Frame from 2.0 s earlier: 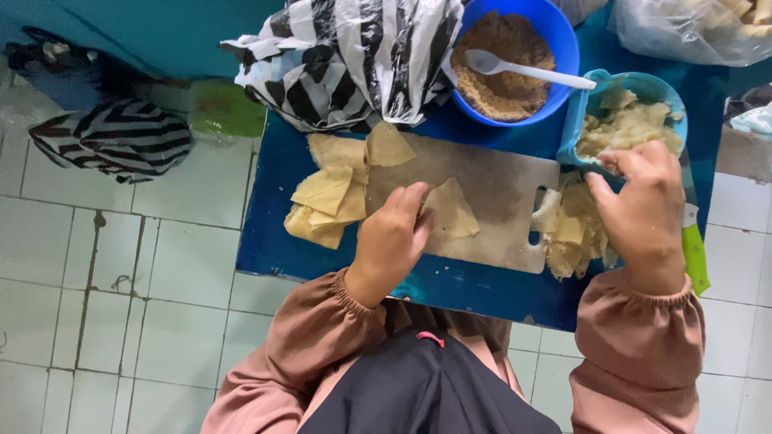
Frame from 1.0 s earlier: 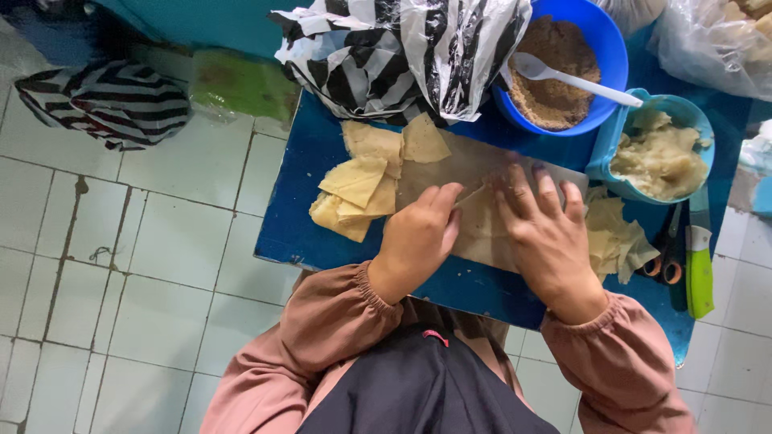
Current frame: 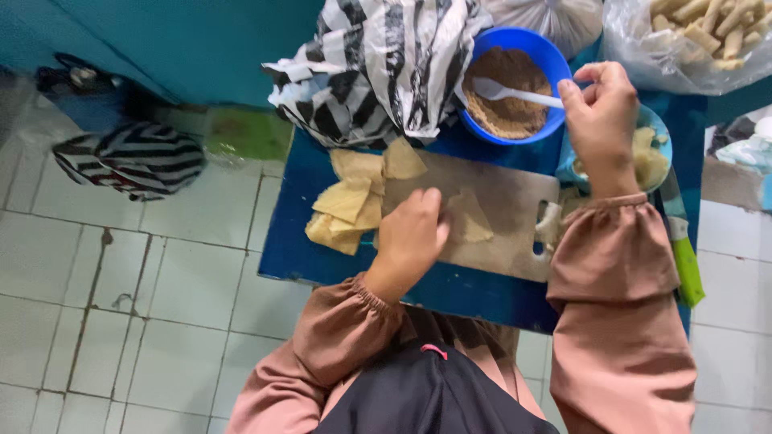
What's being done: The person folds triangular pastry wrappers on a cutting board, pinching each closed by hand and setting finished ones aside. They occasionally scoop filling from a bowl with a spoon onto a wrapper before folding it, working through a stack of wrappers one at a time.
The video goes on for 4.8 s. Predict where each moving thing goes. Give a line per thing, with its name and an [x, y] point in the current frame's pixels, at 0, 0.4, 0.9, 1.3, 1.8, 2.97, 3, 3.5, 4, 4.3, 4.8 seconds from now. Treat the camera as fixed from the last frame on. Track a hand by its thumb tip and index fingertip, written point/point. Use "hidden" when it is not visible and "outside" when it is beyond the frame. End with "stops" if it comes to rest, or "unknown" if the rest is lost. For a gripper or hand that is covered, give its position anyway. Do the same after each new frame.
white plastic spoon: [526, 95] [528, 89] [542, 95] [542, 106] [584, 143] [563, 105] [552, 89] [511, 80] stops
left hand: [447, 213]/[435, 209] [450, 221]/[440, 217] [450, 217]/[441, 214] [448, 215]/[439, 211] [443, 217]/[442, 210] [451, 223]/[451, 217] [451, 224]/[451, 218] [455, 232]/[456, 226] [453, 227]/[452, 208] [452, 228]/[463, 207] [442, 239]/[448, 229]
right hand: [565, 86]/[579, 79] [528, 74]/[535, 75] [578, 66]/[553, 89] [562, 79]/[546, 100] [626, 125]/[599, 146] [609, 102]/[578, 110] [595, 82]/[574, 90] [489, 233]/[502, 229] [475, 224]/[478, 211] [477, 238]/[473, 224] [467, 230]/[474, 226]

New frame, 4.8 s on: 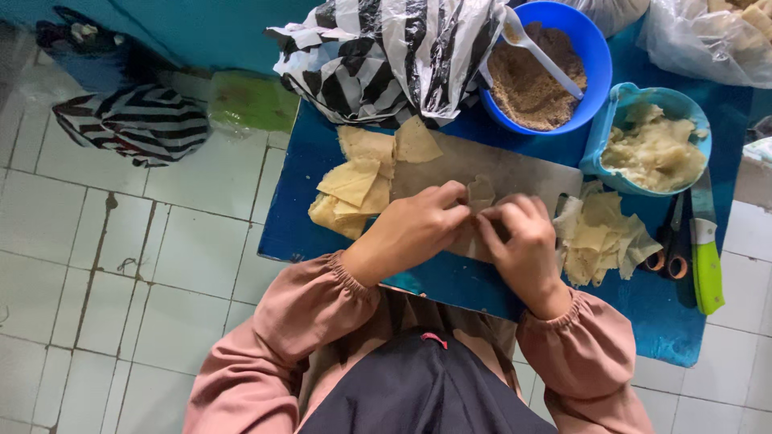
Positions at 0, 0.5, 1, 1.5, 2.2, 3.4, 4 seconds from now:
triangular pastry wrapper: [480, 197] [478, 195] [474, 205] [474, 200] [474, 207] [512, 179] hidden
left hand: [453, 228]/[460, 219] [456, 220]/[459, 214] [462, 205]/[463, 199] [462, 194]/[463, 184] [454, 220]/[462, 212] [422, 231]/[423, 186] [418, 230]/[420, 200]
right hand: [479, 220]/[487, 216] [477, 235]/[478, 222] [483, 213]/[482, 203] [480, 209]/[484, 199] [477, 222]/[479, 212] [517, 191]/[525, 175] outside

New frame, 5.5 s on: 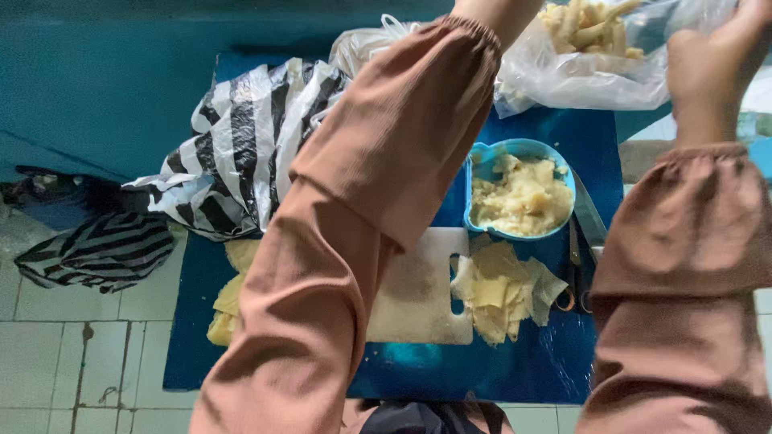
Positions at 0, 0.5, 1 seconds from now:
clear plastic bag of rolled pastries: [591, 48] [534, 57] [380, 123]
right hand: [692, 40]/outside [634, 25]/outside unknown

